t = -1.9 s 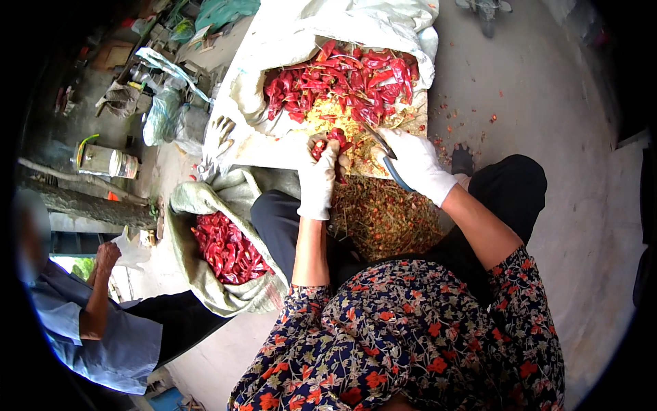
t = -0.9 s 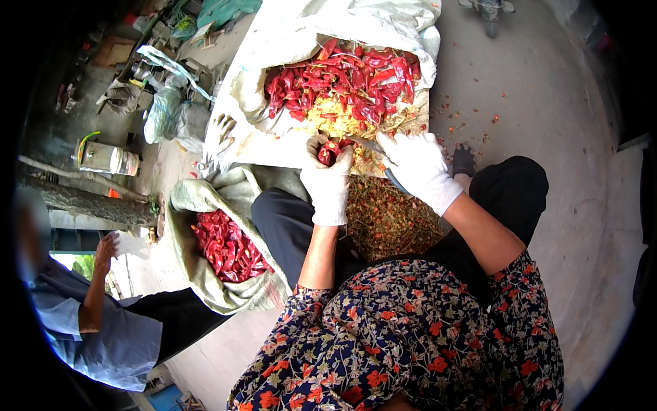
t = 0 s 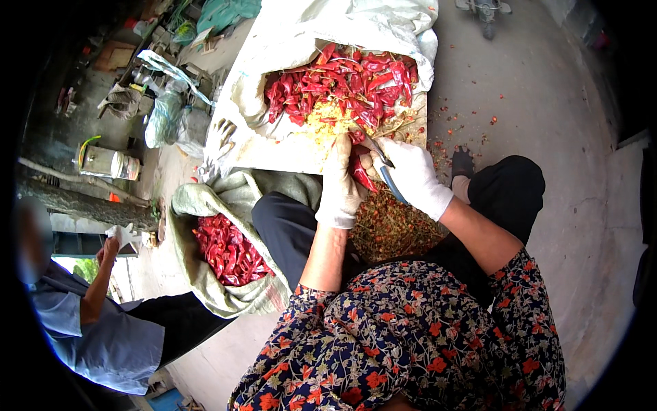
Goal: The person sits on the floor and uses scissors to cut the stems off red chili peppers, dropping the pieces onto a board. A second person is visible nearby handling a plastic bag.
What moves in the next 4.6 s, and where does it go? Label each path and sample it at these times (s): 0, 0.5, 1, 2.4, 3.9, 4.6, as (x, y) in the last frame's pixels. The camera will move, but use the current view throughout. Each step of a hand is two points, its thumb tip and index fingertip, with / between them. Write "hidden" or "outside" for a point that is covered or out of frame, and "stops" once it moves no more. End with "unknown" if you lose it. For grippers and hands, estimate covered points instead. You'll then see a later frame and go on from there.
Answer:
scissors with blue and orange handles: (382, 164) (442, 108) (374, 176) (378, 185) (392, 152) (414, 145)
small handful of red chili peppers: (358, 164) (354, 183) (323, 170) (327, 178) hidden hidden
left hand: (345, 136)/(360, 139) (372, 177)/(365, 170) (346, 161)/(331, 155) (348, 171)/(315, 143) (383, 116)/(387, 106) (361, 124)/(364, 124)
right hand: (375, 156)/(381, 148) (417, 94)/(411, 103) (376, 164)/(368, 142) (372, 175)/(370, 162) (396, 149)/(395, 143) (383, 136)/(382, 121)

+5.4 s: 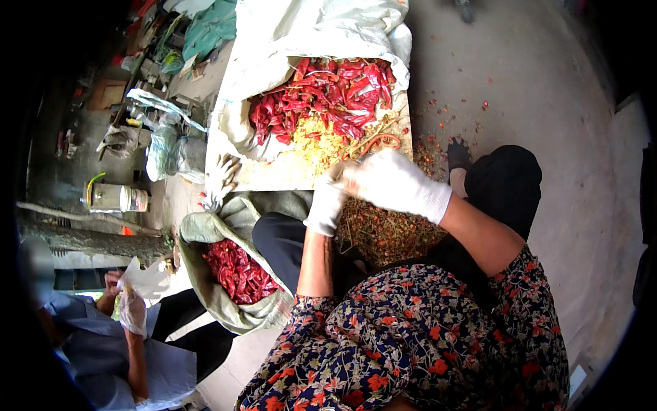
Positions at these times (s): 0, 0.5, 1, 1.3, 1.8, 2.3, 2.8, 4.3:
large bunch of red chili peppers: hidden hidden hidden hidden (404, 122) (385, 133) (365, 153) (389, 132)
left hand: (360, 180)/(358, 177) (339, 125)/(341, 117) (362, 153)/(355, 142) (356, 155)/(350, 150) (351, 162)/(347, 167) (325, 135)/(321, 129) (355, 161)/(342, 145) (320, 125)/(316, 116)
right hand: (354, 181)/(360, 172) (382, 113)/(378, 112) (360, 148)/(362, 131) (367, 158)/(367, 151) (374, 131)/(376, 126) (370, 134)/(372, 111) (363, 162)/(359, 141) (367, 137)/(371, 122)

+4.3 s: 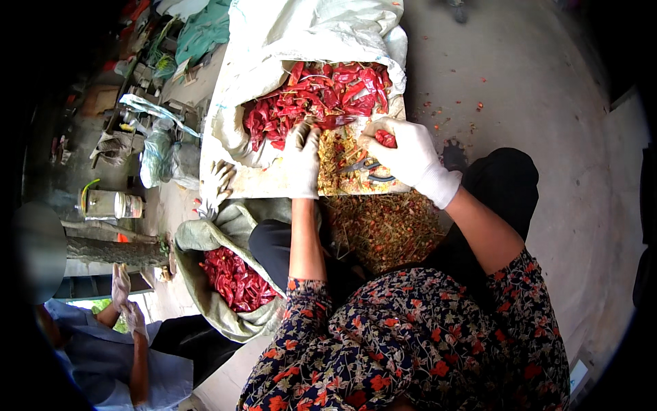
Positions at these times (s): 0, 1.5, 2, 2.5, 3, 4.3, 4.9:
large bunch of red chili peppers: (385, 139) (400, 138) (363, 148) (367, 162) (405, 131) (366, 147) (371, 157)
left hand: (314, 132)/(310, 122) (330, 133)/(322, 112) (347, 149)/(340, 133) (348, 159)/(344, 154) (356, 190)/(351, 199) (352, 152)/(347, 138) (353, 165)/(354, 158)
right hand: (363, 144)/(366, 129) (379, 129)/(381, 116) (361, 157)/(356, 122) (359, 172)/(359, 153) (385, 125)/(387, 114) (366, 150)/(361, 132) (371, 157)/(367, 144)

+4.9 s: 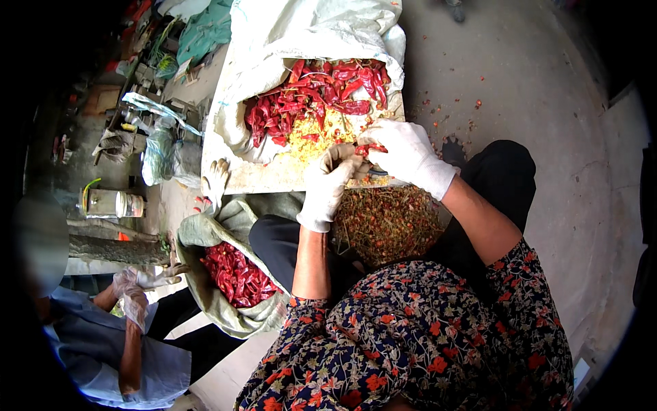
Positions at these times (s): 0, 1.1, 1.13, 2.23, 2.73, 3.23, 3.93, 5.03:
large bunch of red chili peppers: (371, 150) (401, 108) (401, 109) (367, 161) (422, 118) (410, 119) (366, 149) (358, 161)
left hand: (353, 158)/(354, 152) (353, 115)/(355, 101) (352, 115)/(353, 103) (337, 144)/(348, 148) (378, 104)/(365, 99) (338, 116)/(323, 93) (324, 136)/(320, 132) (342, 149)/(345, 152)
right hand: (370, 150)/(366, 138) (399, 106)/(389, 90) (399, 107)/(388, 92) (362, 171)/(363, 157) (411, 86)/(407, 90) (402, 95)/(396, 86) (352, 134)/(353, 119) (358, 163)/(353, 147)

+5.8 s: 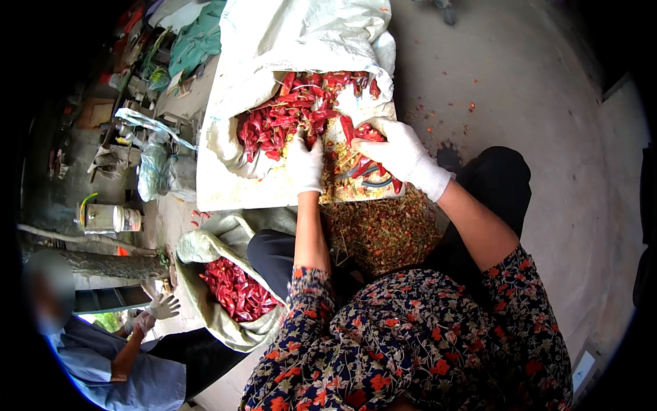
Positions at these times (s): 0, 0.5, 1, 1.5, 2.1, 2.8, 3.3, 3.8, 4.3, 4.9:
large bunch of red chili peppers: (372, 149) (361, 179) (363, 178) (389, 132) (370, 157) (370, 197) (377, 146) (360, 176) (362, 196) (355, 195)
left hand: (319, 139)/(303, 130) (334, 163)/(332, 152) (336, 165)/(343, 175) (353, 131)/(339, 121) (350, 176)/(347, 158) (350, 176)/(352, 182) (313, 122)/(311, 116) (326, 167)/(318, 154) (331, 176)/(333, 162) (322, 132)/(307, 120)
right hand: (357, 145)/(364, 125) (344, 172)/(339, 154) (356, 179)/(346, 157) (381, 124)/(385, 108) (355, 154)/(352, 135) (362, 210)/(342, 188) (370, 152)/(372, 130) (349, 170)/(344, 151) (366, 199)/(350, 185) (354, 201)/(345, 178)

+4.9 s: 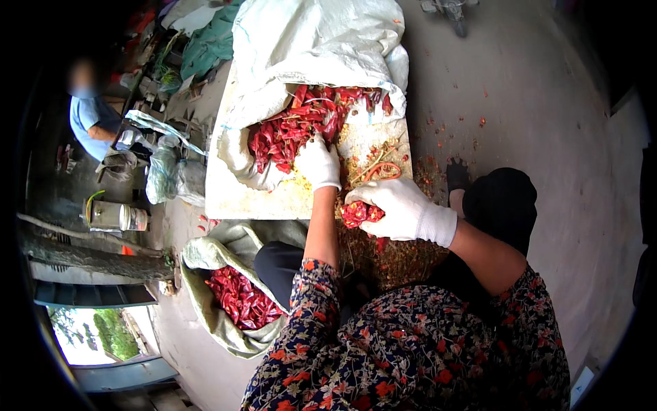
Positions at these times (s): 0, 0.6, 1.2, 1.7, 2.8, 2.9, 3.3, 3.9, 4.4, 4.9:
large bunch of red chili peppers: (363, 215) (364, 195) (382, 240) (398, 160) (368, 203) (369, 203) (378, 217) (385, 253) (397, 167) (378, 209)
left hand: (331, 147)/(316, 134) (337, 192)/(332, 172) (314, 184)/(321, 191) (327, 130)/(325, 132) (333, 193)/(333, 176) (336, 199)/(334, 183) (343, 218)/(350, 197) (324, 191)/(334, 186) (328, 149)/(322, 154) (353, 198)/(349, 191)
right hand: (363, 221)/(354, 197) (361, 205)/(348, 178) (388, 253)/(355, 235) (391, 143)/(392, 125) (370, 215)/(351, 191) (366, 214)/(348, 180) (370, 224)/(367, 195) (391, 260)/(358, 244) (392, 154)/(391, 131) (364, 200)/(355, 178)

